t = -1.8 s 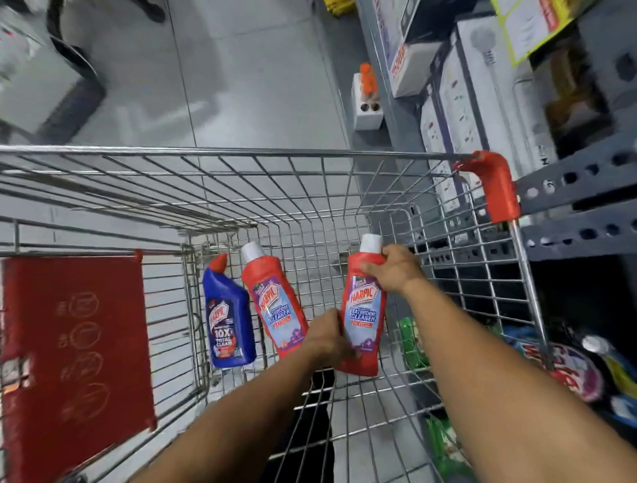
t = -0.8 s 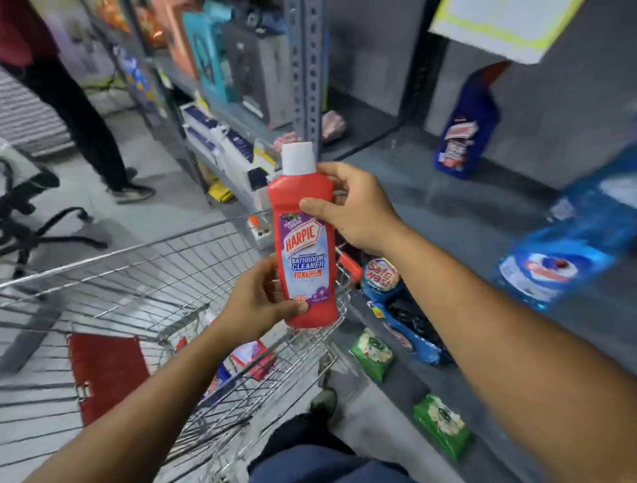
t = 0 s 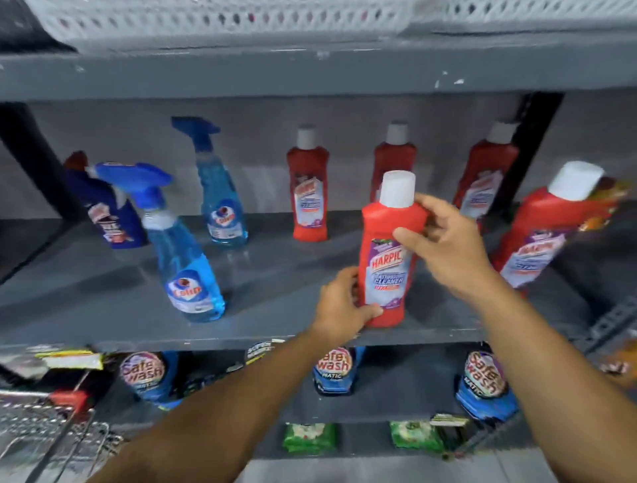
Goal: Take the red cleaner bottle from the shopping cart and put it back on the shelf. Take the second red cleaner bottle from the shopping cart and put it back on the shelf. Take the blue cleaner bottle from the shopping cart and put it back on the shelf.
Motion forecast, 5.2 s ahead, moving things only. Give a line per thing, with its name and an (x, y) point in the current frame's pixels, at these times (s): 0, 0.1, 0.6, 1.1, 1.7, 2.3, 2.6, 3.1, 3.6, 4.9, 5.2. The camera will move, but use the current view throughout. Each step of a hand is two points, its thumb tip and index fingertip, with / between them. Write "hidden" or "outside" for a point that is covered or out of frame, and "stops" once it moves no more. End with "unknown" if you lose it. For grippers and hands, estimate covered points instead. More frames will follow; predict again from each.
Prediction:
red Harpic bottle with white cap: (389, 256) (407, 247) (440, 246) hidden hidden hidden hidden hidden (432, 253) stops
red Harpic bottle with white cap: outside outside outside outside outside outside outside outside (320, 264) hidden hidden
left hand: (379, 314)/(368, 275) (398, 303)/(382, 265) (423, 304)/(405, 263) (50, 440)/(27, 422) outside outside outside outside (322, 329)/(305, 300) outside outside
right hand: (395, 236)/(406, 196) (415, 229)/(426, 192) (453, 229)/(466, 190) (218, 276)/(213, 239) outside outside outside outside (305, 244)/(316, 198) outside outside

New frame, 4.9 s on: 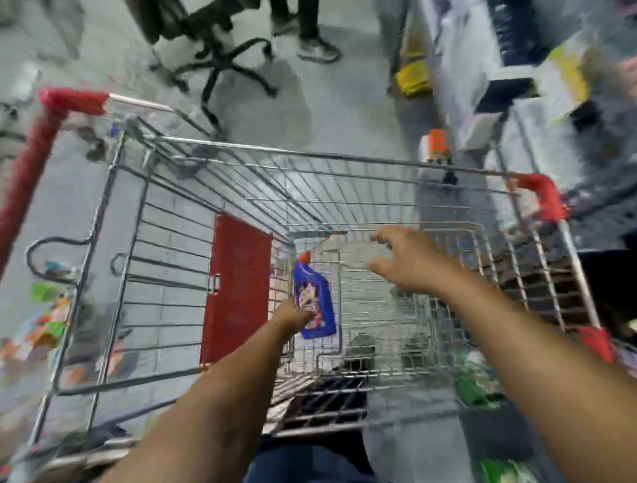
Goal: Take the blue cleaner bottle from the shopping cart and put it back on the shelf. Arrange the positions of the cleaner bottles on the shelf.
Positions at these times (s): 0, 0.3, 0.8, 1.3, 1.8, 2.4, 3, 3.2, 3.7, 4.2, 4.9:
blue Harpic bottle with orange cap: (313, 299) (311, 289) (308, 295) (386, 243) outside outside outside outside outside outside outside
left hand: (315, 315)/(304, 313) (322, 324)/(310, 325) (321, 334)/(303, 323) (368, 311)/(359, 269) outside outside outside outside outside outside unknown
right hand: (364, 263)/(369, 238) (318, 268)/(322, 261) (308, 276)/(311, 279) (407, 238)/(407, 226) outside outside outside outside outside outside unknown

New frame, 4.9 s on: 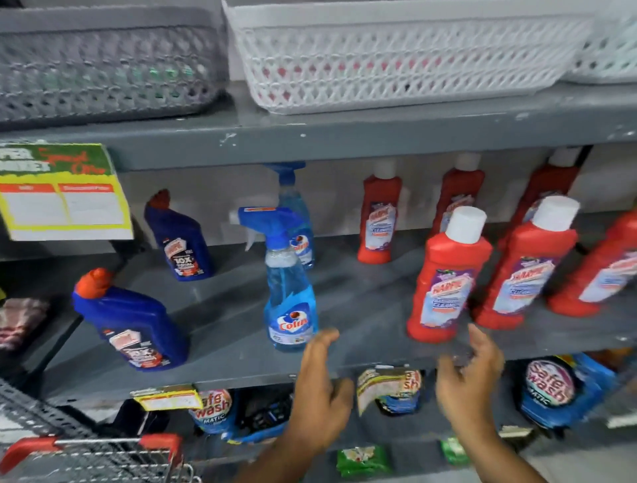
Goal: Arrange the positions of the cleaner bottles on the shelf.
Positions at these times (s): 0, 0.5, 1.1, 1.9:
red Harpic bottle with white cap: (448, 282) (416, 281) (402, 282) (402, 282)
left hand: (341, 379)/(339, 332) (402, 353)/(405, 302) (420, 382)/(418, 342) (521, 346)/(509, 303)
right hand: (443, 356)/(464, 328) (424, 350)/(421, 304) (485, 346)/(502, 310) (543, 337)/(541, 294)

